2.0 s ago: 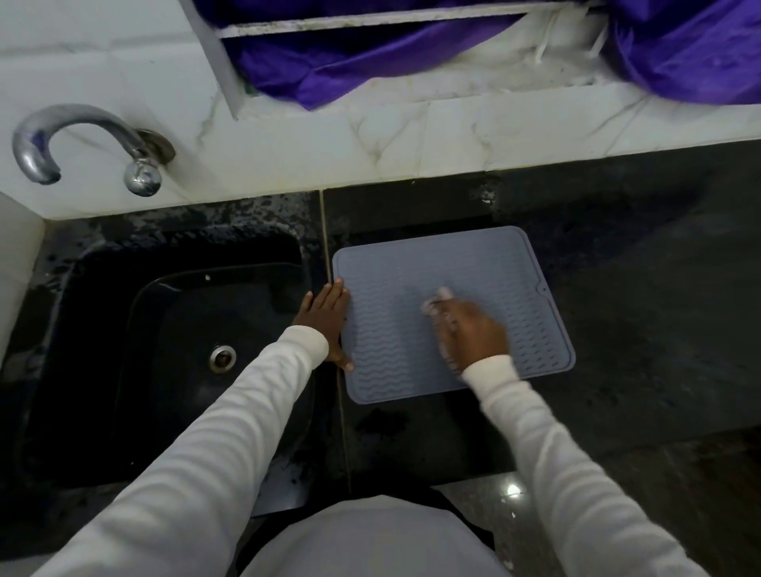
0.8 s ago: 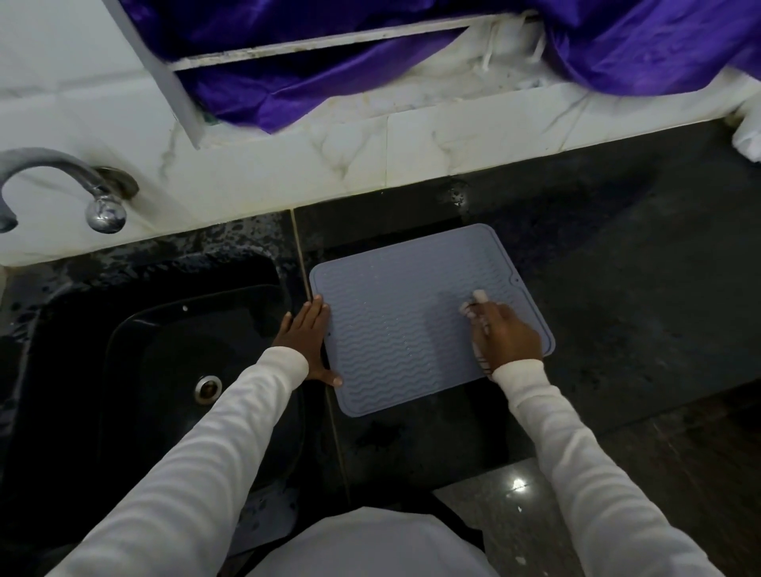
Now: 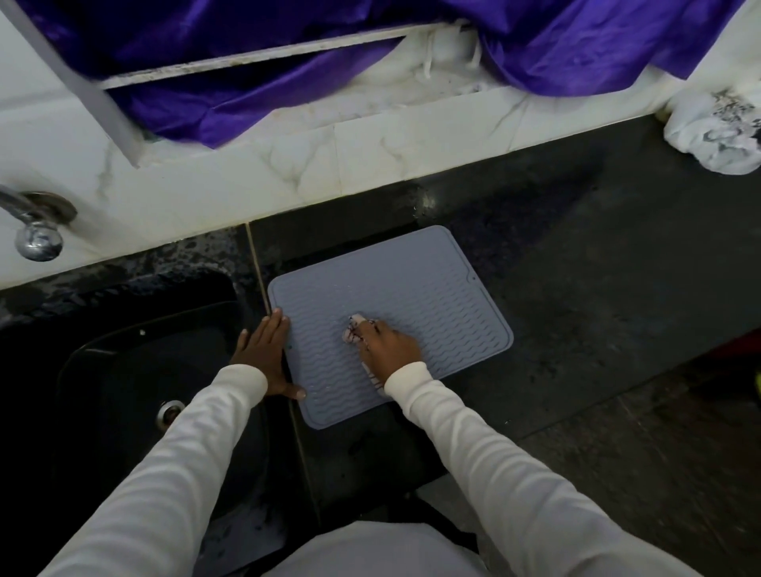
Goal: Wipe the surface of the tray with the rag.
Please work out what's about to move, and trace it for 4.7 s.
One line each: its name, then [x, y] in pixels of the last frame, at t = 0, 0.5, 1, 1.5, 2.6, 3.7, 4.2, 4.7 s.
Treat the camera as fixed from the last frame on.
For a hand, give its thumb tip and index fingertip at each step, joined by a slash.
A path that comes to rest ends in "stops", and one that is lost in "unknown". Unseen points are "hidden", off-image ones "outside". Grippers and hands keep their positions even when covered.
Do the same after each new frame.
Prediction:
checkered rag: [358, 337] [462, 307] [322, 345] [331, 346] [465, 301] [475, 304] [317, 382] [450, 325]
right hand: [367, 358]/[359, 326] [464, 302]/[466, 283] [334, 367]/[329, 339] [341, 350]/[331, 324] [461, 288]/[466, 273] [472, 292]/[478, 272] [329, 401]/[322, 375] [454, 335]/[452, 305]

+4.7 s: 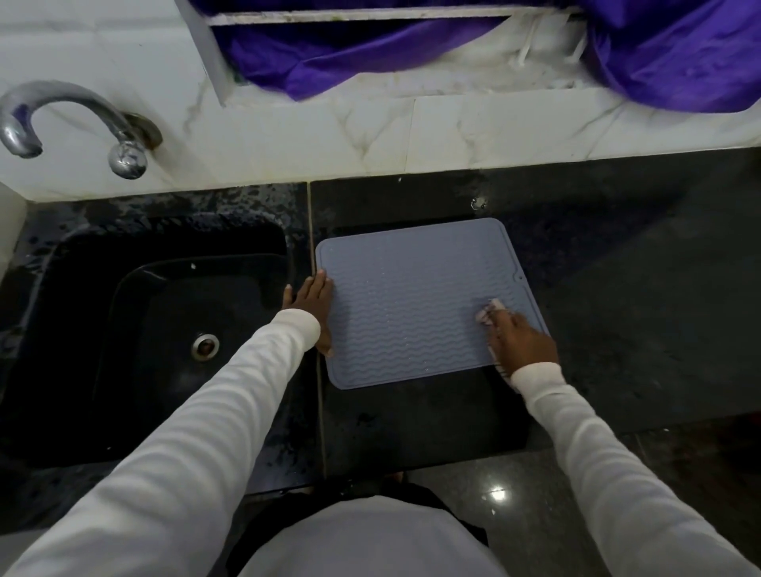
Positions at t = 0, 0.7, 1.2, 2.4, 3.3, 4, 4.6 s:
checkered rag: [489, 321] [340, 295] [462, 289] [381, 246] [389, 235] [407, 257] [385, 242]
right hand: [490, 332]/[495, 303] [342, 305]/[344, 291] [463, 282]/[466, 258] [383, 235]/[383, 216] [399, 238]/[394, 224] [410, 235]/[407, 223] [386, 230]/[383, 221]

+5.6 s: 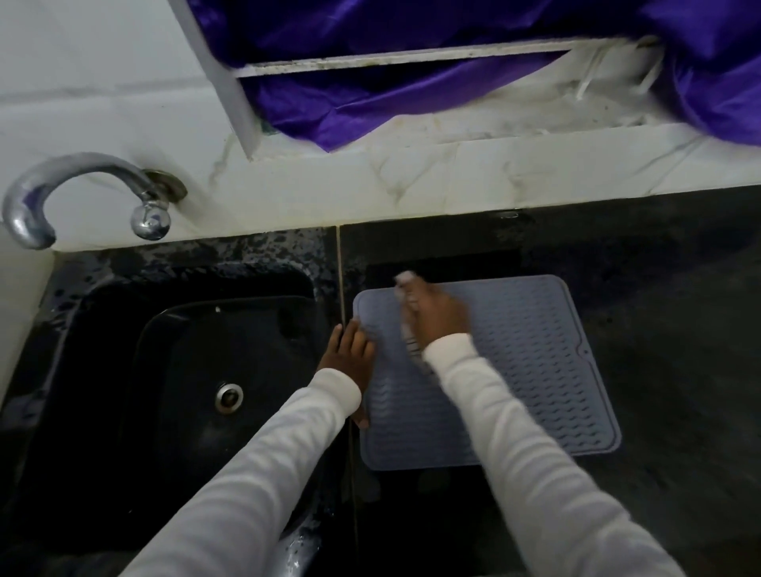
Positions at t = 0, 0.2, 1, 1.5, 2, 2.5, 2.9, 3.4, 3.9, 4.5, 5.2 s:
checkered rag: [408, 318] [359, 307] [428, 335] [378, 336] [381, 366] [384, 423] [379, 469] [417, 440] [390, 302] [559, 320] [575, 402]
left hand: [365, 422]/[366, 331] [365, 422]/[363, 333] [379, 389]/[368, 328] [361, 343]/[359, 287] [361, 341]/[361, 293] [359, 342]/[358, 294] [362, 341]/[357, 294] [358, 342]/[361, 297] [367, 342]/[366, 302] [374, 341]/[366, 300] [374, 344]/[367, 302]
right hand: [405, 299]/[403, 279] [358, 308]/[358, 292] [418, 298]/[418, 285] [363, 298]/[368, 298] [365, 332]/[361, 324] [377, 395]/[373, 374] [369, 447]/[370, 412] [390, 398]/[391, 382] [385, 298]/[381, 291] [554, 280]/[560, 290] [582, 344]/[585, 340]

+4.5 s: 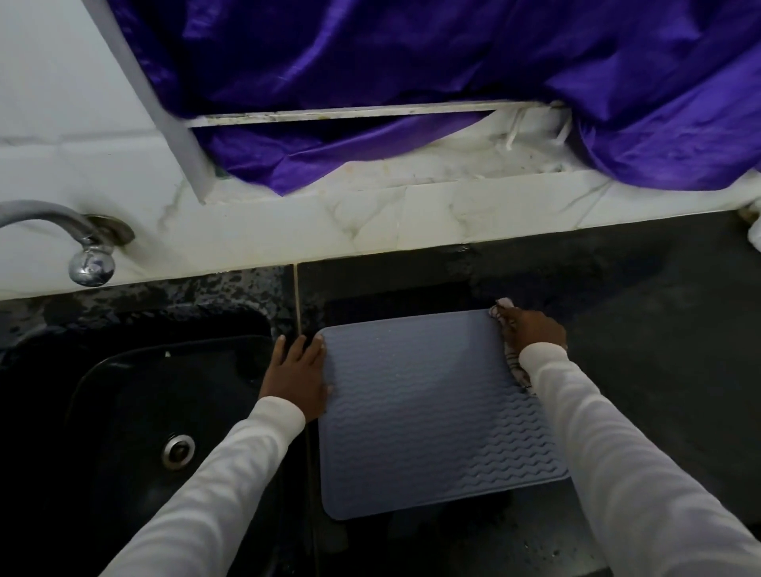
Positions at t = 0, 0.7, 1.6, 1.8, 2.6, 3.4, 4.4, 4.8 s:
checkered rag: [508, 345] [528, 424] [570, 553] [456, 540] [463, 488] [560, 483] [544, 440] [486, 440]
left hand: [332, 379]/[323, 337] [333, 382]/[325, 339] [324, 388]/[322, 345] [345, 415]/[345, 355] [349, 442]/[322, 362] [352, 444]/[318, 363] stops
right hand: [499, 309]/[506, 317] [529, 368]/[532, 363] [549, 489]/[554, 488] [422, 483]/[429, 465] [487, 543]/[455, 489] [539, 454]/[539, 437] [527, 412]/[519, 383] [469, 414]/[463, 387]

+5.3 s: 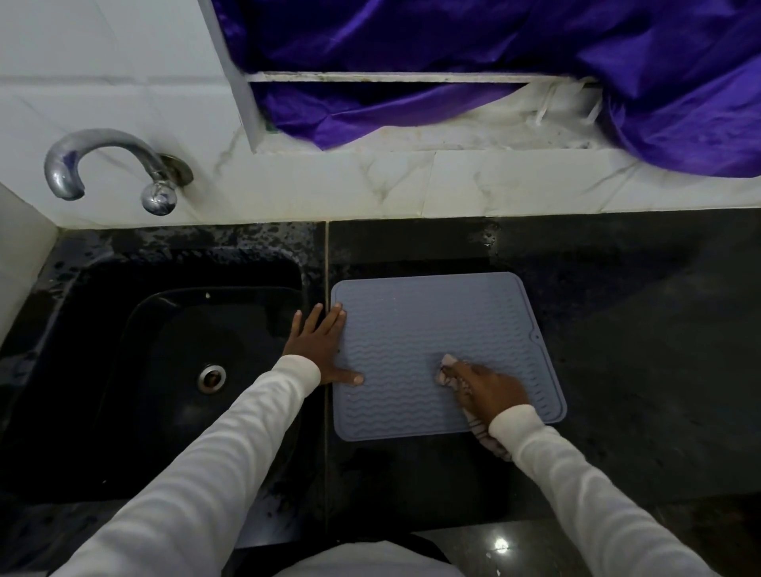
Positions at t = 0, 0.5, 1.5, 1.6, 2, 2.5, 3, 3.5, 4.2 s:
checkered rag: [467, 407] [515, 388] [542, 400] [532, 392] [422, 388] [555, 403] [567, 407] [497, 408] [553, 408]
right hand: [456, 383]/[447, 357] [507, 369]/[503, 346] [528, 364]/[535, 349] [518, 358]/[524, 341] [405, 360]/[402, 340] [544, 374]/[552, 352] [556, 360]/[570, 351] [485, 371]/[492, 353] [542, 374]/[562, 362]

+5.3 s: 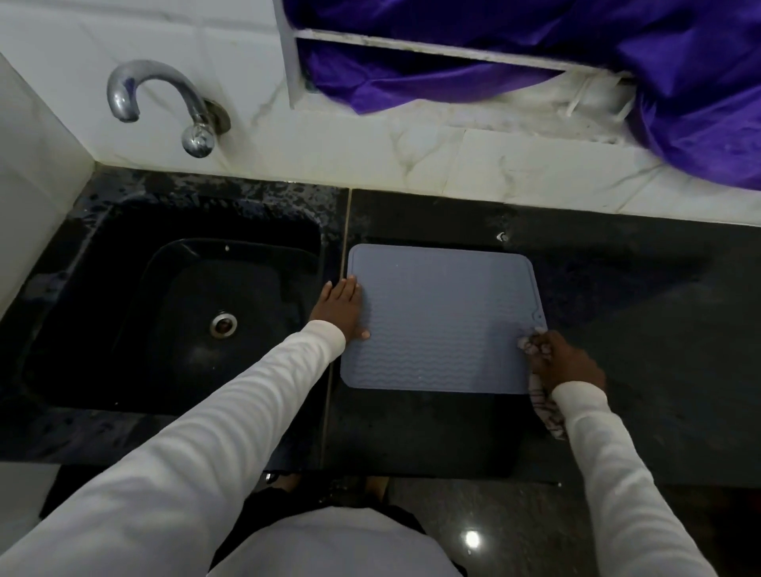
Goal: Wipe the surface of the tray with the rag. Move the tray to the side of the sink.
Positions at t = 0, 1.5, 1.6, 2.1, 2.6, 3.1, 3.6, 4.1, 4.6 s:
gray ribbed silicone tray: [446, 318] [448, 322] [450, 323] [453, 324] [454, 320] [450, 272] [444, 247] [440, 257] [439, 257]
checkered rag: [539, 387] [400, 442] [400, 442] [400, 442] [400, 442] [400, 442] hidden hidden hidden
left hand: [368, 329]/[357, 280] [369, 302]/[355, 288] [366, 300]/[350, 284] [371, 293]/[368, 266] [363, 293]/[366, 264] [357, 250]/[358, 220] [360, 220]/[362, 194] [355, 233]/[360, 210] [363, 231]/[356, 206]
right hand: [528, 342]/[539, 332] [531, 328]/[550, 304] [530, 327]/[552, 305] [542, 303]/[543, 306] [548, 291]/[538, 280] [544, 256]/[539, 236] [529, 230]/[523, 214] [522, 241]/[518, 228] [515, 250]/[519, 233]

